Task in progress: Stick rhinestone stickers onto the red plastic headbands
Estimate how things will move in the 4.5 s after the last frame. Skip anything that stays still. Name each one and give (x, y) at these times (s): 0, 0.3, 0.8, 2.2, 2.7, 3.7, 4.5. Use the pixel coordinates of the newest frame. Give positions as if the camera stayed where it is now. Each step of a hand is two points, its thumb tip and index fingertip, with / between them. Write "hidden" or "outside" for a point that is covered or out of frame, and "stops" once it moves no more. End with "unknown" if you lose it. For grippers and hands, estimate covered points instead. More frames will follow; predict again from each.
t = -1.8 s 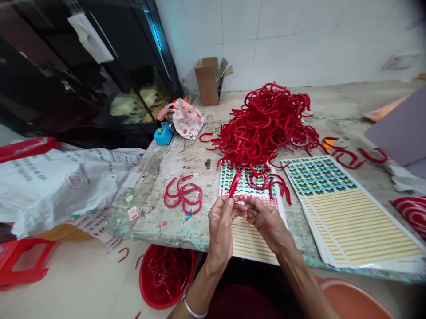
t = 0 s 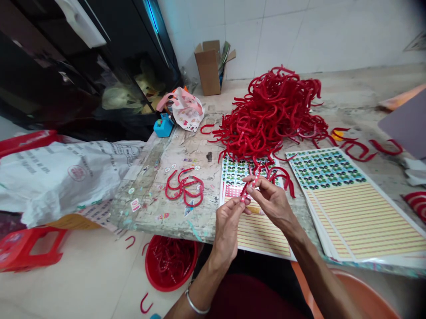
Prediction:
red plastic headband: (245, 190) (246, 190) (244, 189) (243, 189) (246, 193) (251, 205) (258, 204)
red dotted sticker strip: (254, 182) (256, 181) (270, 182) (258, 177) (258, 182) (256, 198) (260, 203)
left hand: (246, 202)/(249, 202) (246, 201)/(251, 204) (243, 200)/(250, 204) (243, 202)/(251, 203) (245, 211)/(251, 208) (254, 212)/(258, 219) (256, 222)/(260, 226)
right hand: (250, 190)/(253, 194) (250, 190)/(251, 193) (250, 190)/(247, 191) (254, 184)/(252, 179) (256, 191)/(255, 190) (253, 205)/(249, 204) (254, 216)/(251, 190)

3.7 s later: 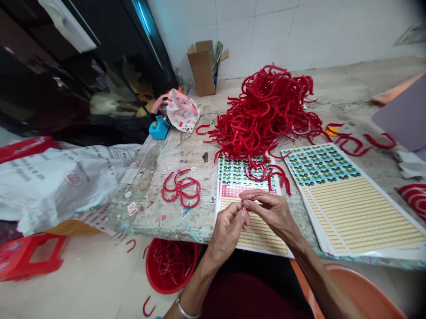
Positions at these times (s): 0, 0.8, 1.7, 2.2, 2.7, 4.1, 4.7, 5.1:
red plastic headband: (244, 205) (251, 203) (247, 211) (197, 187) (189, 192) stops
red plastic headband: hidden hidden (271, 175) (267, 169) (277, 176) (213, 180) (217, 177) (217, 177)
yellow craft knife: (249, 209) (249, 209) (249, 209) (249, 209) (249, 209) (245, 210) (228, 195) (228, 194)
red dotted sticker strip: (249, 197) (253, 202) (249, 212) (199, 186) hidden hidden hidden hidden
red dotted sticker strip: hidden hidden hidden hidden hidden (246, 195) (245, 189) (244, 184)
left hand: (247, 211)/(251, 218) (250, 221)/(254, 225) (247, 227)/(255, 224) (198, 197)/(204, 192) (223, 191)/(229, 185) (217, 199)/(218, 200) (221, 195)/(222, 193) (221, 194)/(223, 193)
right hand: (246, 204)/(243, 204) (248, 215)/(245, 189) (254, 199)/(243, 198) (255, 179)/(254, 180) (282, 166)/(280, 167) (248, 208)/(245, 208) (231, 192)/(230, 193) (229, 192)/(229, 193)

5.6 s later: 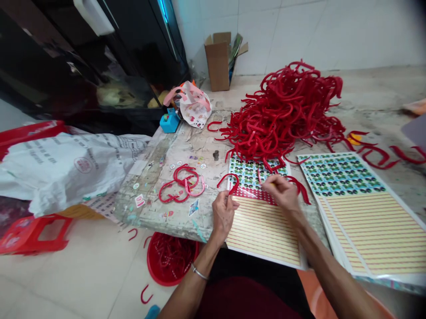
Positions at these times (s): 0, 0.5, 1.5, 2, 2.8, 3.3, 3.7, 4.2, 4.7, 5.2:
red plastic headband: (232, 178) (241, 180) (257, 181) (255, 191) (259, 194) (256, 195) (257, 195) (259, 197) (262, 198) (267, 201)
yellow craft knife: (260, 196) (293, 195) (269, 223) stops
red dotted sticker strip: (260, 182) (261, 198) (263, 200) (273, 181) (271, 187) (272, 183) (279, 189) (279, 187) stops
left hand: (233, 195)/(234, 194) (239, 196)/(240, 198) (252, 200)/(255, 199) (253, 207)/(257, 208) (258, 209)/(262, 211) (258, 206)/(260, 213) (258, 205)/(260, 214) (259, 206)/(262, 216) (263, 206)/(264, 215) (268, 210)/(271, 218)
right hand: (268, 184)/(270, 186) (286, 200)/(291, 197) (269, 201)/(264, 202) (269, 194)/(271, 198) (264, 196)/(267, 200) (264, 195)/(264, 203) (266, 194)/(259, 191) (264, 195)/(259, 197) (266, 195)/(263, 196) (272, 194)/(267, 189)

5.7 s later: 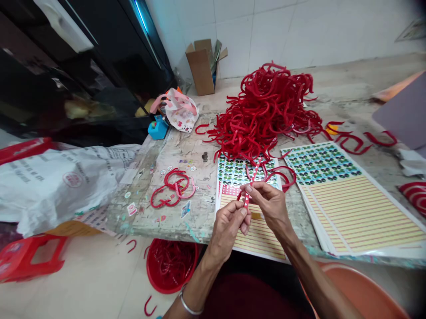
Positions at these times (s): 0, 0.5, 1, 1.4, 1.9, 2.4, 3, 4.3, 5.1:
red plastic headband: (243, 195) (244, 196) (250, 204) (251, 201) (251, 205) (255, 214) (254, 217) (199, 187) (199, 187)
red dotted sticker strip: (252, 181) (254, 186) (253, 191) (252, 196) (252, 201) (256, 216) (254, 221) (200, 189) (200, 189)
left hand: (247, 209)/(250, 216) (252, 210)/(257, 217) (254, 213)/(260, 217) (253, 215)/(260, 218) (249, 223)/(256, 226) (253, 235)/(261, 240) (258, 232)/(267, 227) (212, 191)/(215, 186) (241, 203)/(247, 201)
right hand: (249, 189)/(247, 189) (251, 196)/(247, 188) (250, 199)/(245, 191) (248, 211)/(245, 187) (249, 213)/(248, 189) (259, 192)/(249, 188) (252, 217)/(245, 202) (259, 178)/(256, 179) (261, 177)/(256, 179)

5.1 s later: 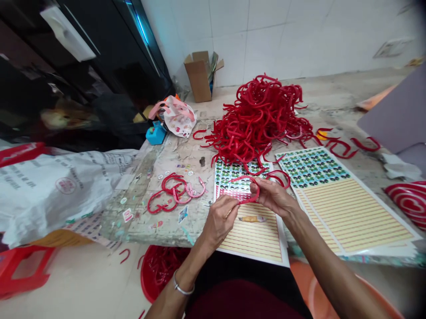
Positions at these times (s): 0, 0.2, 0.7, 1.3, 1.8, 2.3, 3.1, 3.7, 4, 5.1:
red plastic headband: (250, 184) (230, 183) (212, 190) (214, 183) (215, 182) (216, 183) (218, 184) (219, 172) (227, 176) (234, 190)
yellow craft knife: (252, 219) (252, 219) hidden hidden hidden hidden hidden (247, 210) (243, 210) (243, 210)
red dotted sticker strip: hidden hidden hidden hidden hidden hidden hidden (230, 193) (238, 195) (242, 184)
left hand: (237, 206)/(244, 204) (223, 202)/(226, 202) (216, 205)/(216, 205) (215, 199)/(216, 199) (217, 197)/(219, 198) (218, 197)/(219, 197) (219, 196)/(220, 199) (219, 190)/(221, 190) (227, 193)/(230, 193) (235, 204)/(239, 209)
right hand: (256, 180)/(251, 183) (252, 201)/(247, 200) (269, 199)/(270, 196) (247, 193)/(242, 193) (226, 196)/(227, 198) (225, 197)/(226, 198) unknown

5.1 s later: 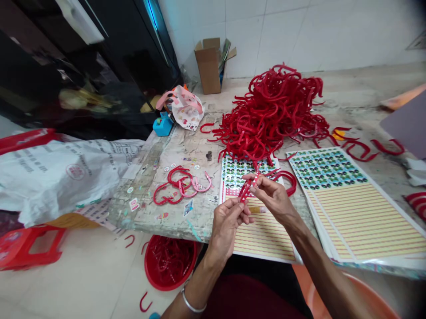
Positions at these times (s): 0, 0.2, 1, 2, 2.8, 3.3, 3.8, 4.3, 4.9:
red plastic headband: (245, 188) (246, 188) (244, 190) (241, 191) (242, 192) (243, 192) (244, 193) (248, 196) (249, 198)
red dotted sticker strip: (254, 182) (254, 182) (251, 184) (252, 183) (257, 181) (258, 183) (261, 183) (262, 182) (263, 180)
left hand: (245, 202)/(249, 207) (246, 203)/(250, 207) (245, 204)/(248, 207) (242, 202)/(245, 208) (244, 202)/(245, 210) (246, 204)/(247, 210) (245, 206)/(248, 212) (252, 203)/(254, 209) (253, 208)/(254, 215)
right hand: (251, 189)/(258, 192) (251, 189)/(257, 192) (249, 191)/(253, 194) (244, 196)/(249, 196) (250, 194)/(253, 182) (258, 185)/(261, 188) (256, 188)/(257, 190) (253, 197)/(254, 199) (260, 191)/(256, 187)

